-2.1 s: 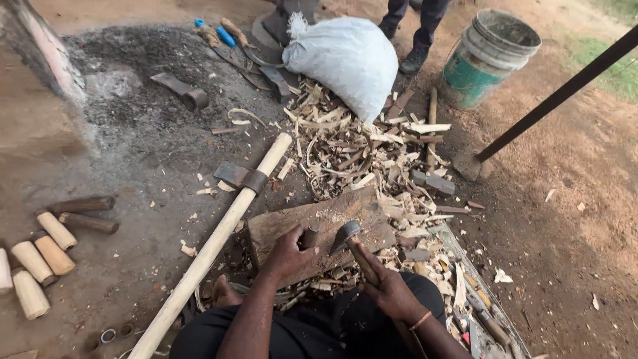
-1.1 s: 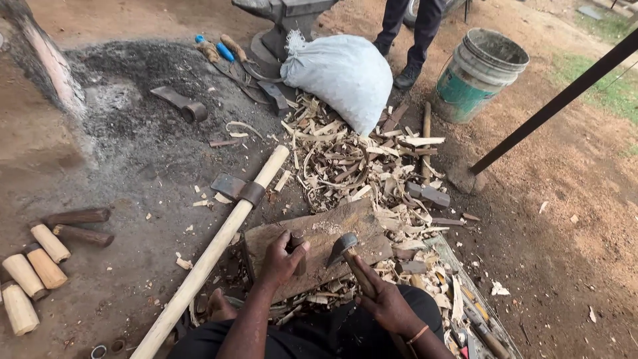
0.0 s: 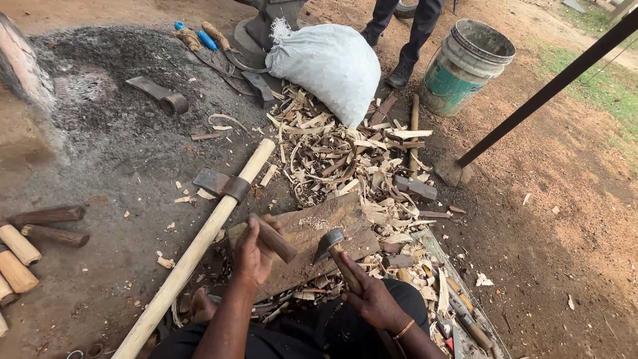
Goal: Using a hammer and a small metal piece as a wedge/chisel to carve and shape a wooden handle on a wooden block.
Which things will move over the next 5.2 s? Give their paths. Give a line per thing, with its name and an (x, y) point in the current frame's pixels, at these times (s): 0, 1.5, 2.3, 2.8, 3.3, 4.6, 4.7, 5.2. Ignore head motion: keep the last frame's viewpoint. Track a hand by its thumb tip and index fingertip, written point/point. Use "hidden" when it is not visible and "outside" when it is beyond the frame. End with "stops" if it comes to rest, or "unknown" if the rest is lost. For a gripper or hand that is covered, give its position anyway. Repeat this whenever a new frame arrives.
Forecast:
adze-like hammer with wooden shaft: (348, 273) (350, 270) (348, 270) (347, 270) (349, 271) (337, 253) stops
short dark wooden handle piece: (273, 238) (283, 244) (281, 244) (281, 244) (281, 244) hidden hidden (293, 247)
left hand: (254, 223)/(268, 218) (293, 236)/(280, 226) (291, 236)/(279, 227) (292, 236)/(278, 229) (292, 236)/(280, 230) (249, 256)/(225, 247) (272, 237)/(261, 229) (298, 228)/(290, 228)
right hand: (343, 298)/(343, 251) (343, 293)/(344, 247) (341, 294)/(343, 247) (340, 294)/(342, 248) (341, 295)/(342, 248) (263, 276)/(203, 237) (297, 222)/(231, 186) (471, 217)/(469, 210)

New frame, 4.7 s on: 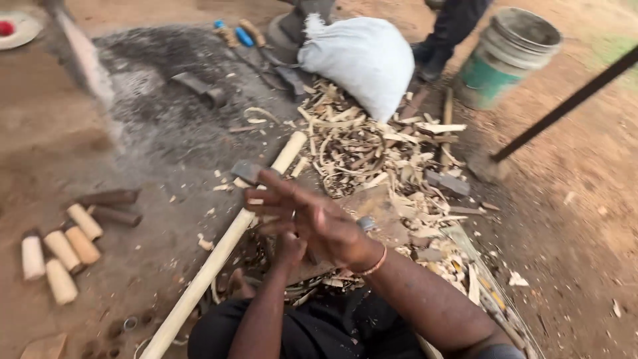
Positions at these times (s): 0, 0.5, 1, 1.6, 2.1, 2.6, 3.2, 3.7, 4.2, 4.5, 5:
adze-like hammer with wooden shaft: (369, 227) (369, 227) (369, 227) (366, 289) (369, 291) (369, 295) (374, 288) (362, 268) (350, 265) (345, 264) (355, 263)
short dark wooden handle piece: hidden (318, 245) (312, 245) (316, 238) (322, 238) (324, 238) (304, 246) (297, 249) stops
left hand: (300, 232)/(290, 223) (324, 227)/(317, 227) (319, 227)/(302, 209) (322, 222)/(308, 214) (319, 225)/(309, 216) (329, 226)/(318, 216) (319, 233)/(301, 233) (294, 232)/(298, 242) stops
right hand: (325, 207)/(269, 173) (492, 216)/(490, 210) (461, 238)/(433, 181) (370, 321)/(377, 271) (369, 322)/(377, 272) (369, 327)/(381, 279) (370, 314)/(378, 265) (361, 296)/(354, 243) (347, 293)/(339, 240) (344, 292)/(335, 240) (353, 291)/(345, 239)

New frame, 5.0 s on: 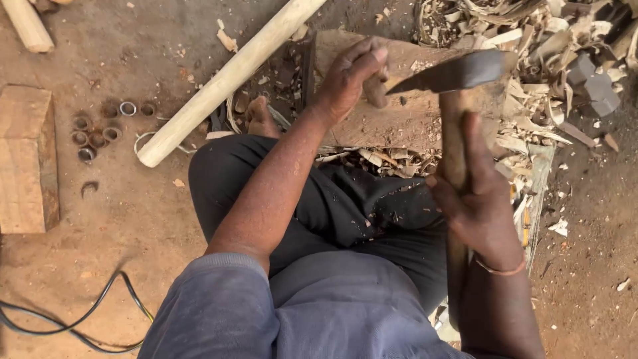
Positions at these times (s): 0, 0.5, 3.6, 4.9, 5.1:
adze-like hammer with wooden shaft: (456, 155) (427, 146) (469, 197) (451, 149) (465, 170)
left hand: (382, 61)/(386, 71) (392, 37)/(392, 51) (431, 66)/(436, 71) (382, 42)/(377, 58) (393, 52)/(383, 65)
right hand: (431, 185)/(471, 120) (412, 173)/(445, 115) (360, 263)/(348, 255) (429, 197)/(464, 128) (431, 204)/(479, 138)

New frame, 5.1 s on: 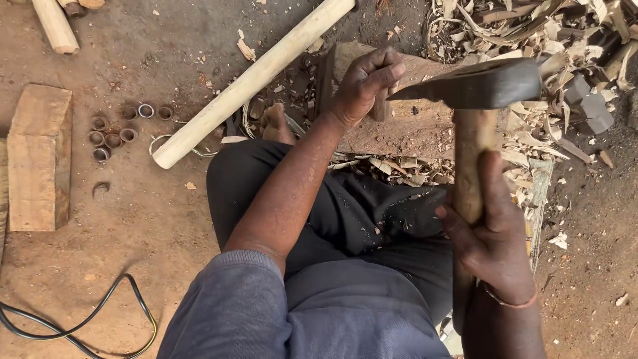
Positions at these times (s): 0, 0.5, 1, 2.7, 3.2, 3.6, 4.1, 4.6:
adze-like hammer with wooden shaft: (474, 179) (435, 162) (426, 163) (435, 177) (437, 186) (431, 186) (432, 178) (448, 177)
short dark wooden handle piece: (380, 99) (378, 95) (376, 92) hidden hidden hidden hidden (304, 75)
left hand: (401, 69)/(390, 80) (396, 65)/(386, 78) (390, 64)/(381, 74) (442, 112)/(430, 94) (443, 131)/(427, 113) (434, 121)/(422, 106) (421, 115)/(410, 100) (280, 16)/(296, 46)
right hand: (439, 212)/(486, 150) (419, 204)/(451, 143) (412, 200)/(438, 136) unknown

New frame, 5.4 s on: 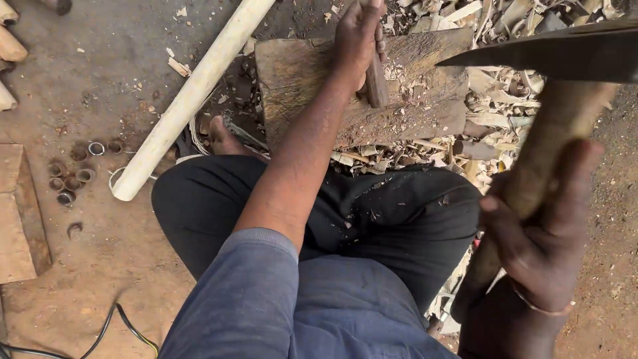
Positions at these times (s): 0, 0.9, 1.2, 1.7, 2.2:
adze-like hammer with wooden shaft: (533, 170) (447, 156) (582, 287) (621, 244) (455, 157)
short dark wooden handle piece: (375, 72) (387, 72) (385, 81) (385, 74) (387, 70)
left hand: outside/(384, 17) (389, 7)/outside (386, 17)/(389, 11) (388, 9)/(391, 4) (394, 15)/(395, 9)
right hand: (482, 202)/(577, 145) (429, 185)/(469, 122) (476, 219)/(516, 172) (477, 209)/(517, 172) (436, 184)/(469, 129)

